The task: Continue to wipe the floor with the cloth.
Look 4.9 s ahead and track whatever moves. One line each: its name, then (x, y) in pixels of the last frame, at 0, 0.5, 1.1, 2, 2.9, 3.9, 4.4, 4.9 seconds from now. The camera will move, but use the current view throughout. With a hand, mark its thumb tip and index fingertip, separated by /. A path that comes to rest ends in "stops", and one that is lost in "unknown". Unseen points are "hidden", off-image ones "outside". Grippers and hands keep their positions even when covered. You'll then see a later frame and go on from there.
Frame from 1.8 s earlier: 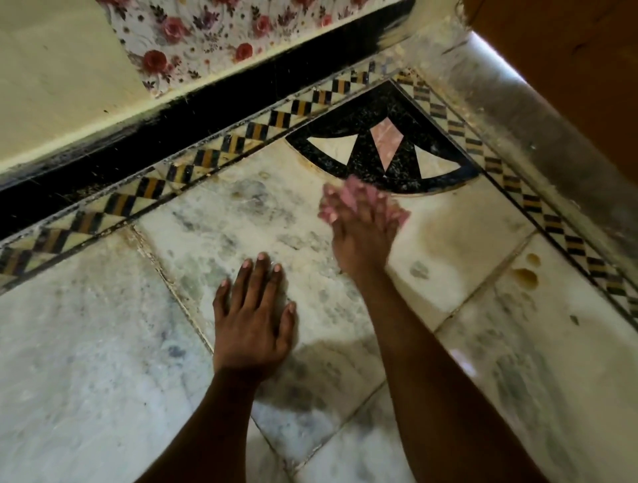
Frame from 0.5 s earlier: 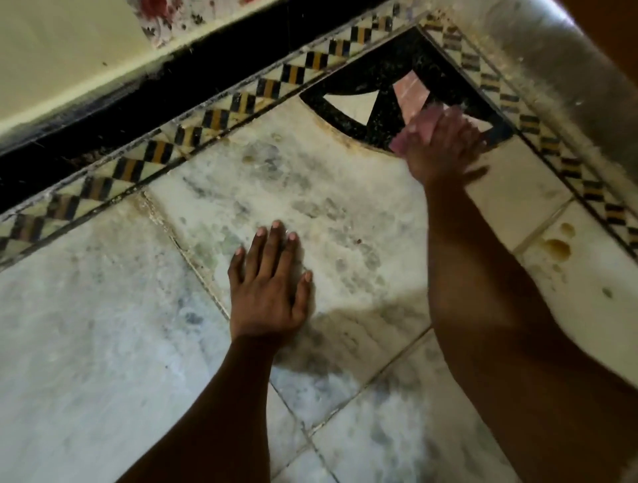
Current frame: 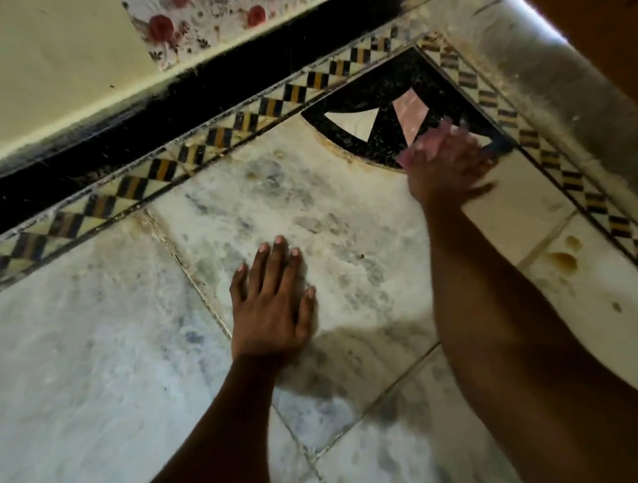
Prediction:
pink cloth: (441, 147) (449, 149) (406, 216) (413, 169) (477, 177) (534, 262) (501, 236) (519, 183)
left hand: (305, 289)/(288, 245) (305, 289)/(287, 247) (306, 288)/(291, 249) (377, 228)/(361, 193) stops
right hand: (424, 140)/(451, 143) (426, 151)/(464, 141) (386, 228)/(412, 191) (397, 184)/(402, 151) (453, 191)/(475, 159) (506, 278)/(535, 247) (477, 249)/(499, 219) (486, 189)/(523, 167)

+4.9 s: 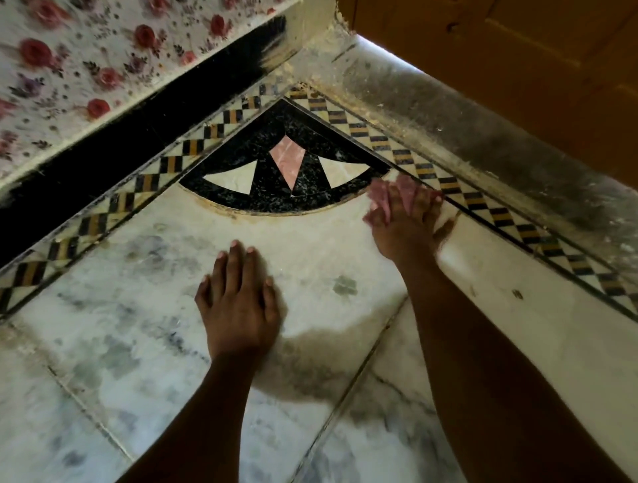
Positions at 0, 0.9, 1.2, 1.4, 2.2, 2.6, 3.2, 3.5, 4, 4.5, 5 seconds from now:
pink cloth: (401, 199) (452, 264) (498, 316) (477, 322) (553, 285) (610, 330) (573, 328) outside (636, 379) (611, 381) (567, 363)
left hand: (267, 279)/(247, 248) (276, 287)/(267, 254) (370, 329)/(365, 284) (422, 355)/(412, 307) (422, 349)/(410, 300) (425, 352)/(412, 303) (428, 353)/(416, 302) (428, 354)/(415, 303) (432, 356)/(414, 305) (430, 357)/(415, 306) (425, 362)/(411, 318)
right hand: (373, 211)/(401, 184) (416, 273)/(455, 245) (467, 329)/(496, 297) (460, 346)/(470, 303) (507, 285)/(558, 265) (574, 322)/(636, 321) (546, 343)/(569, 311) (634, 352)/outside (585, 368)/outside (564, 379)/(617, 361) (535, 374)/(562, 343)

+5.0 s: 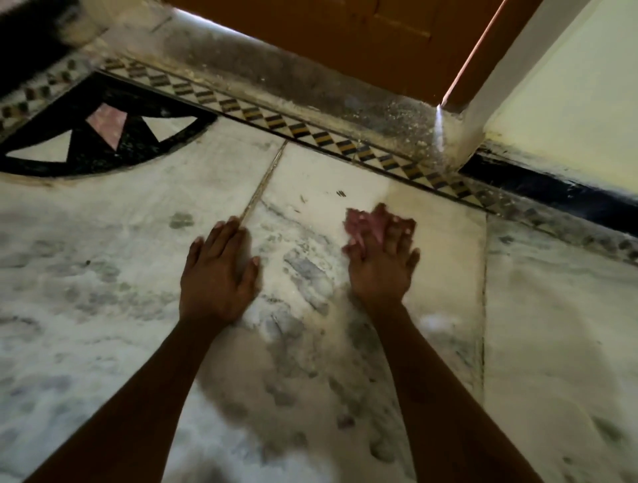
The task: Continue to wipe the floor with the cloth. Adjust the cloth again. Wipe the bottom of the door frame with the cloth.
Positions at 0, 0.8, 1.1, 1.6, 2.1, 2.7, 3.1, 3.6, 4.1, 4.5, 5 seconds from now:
pink cloth: (378, 230) (252, 259) (283, 274) (350, 355) (344, 411) (253, 325) hidden hidden hidden hidden hidden
left hand: (255, 257)/(243, 229) (235, 283)/(246, 287) (216, 264)/(228, 284) (309, 258)/(329, 302) (259, 402)/(151, 261) (203, 309)/(189, 279) unknown
right hand: (355, 246)/(376, 218) (280, 236)/(237, 236) (324, 294)/(308, 236) (288, 432)/(282, 311) (347, 340)/(322, 325) (266, 302)/(272, 261) unknown

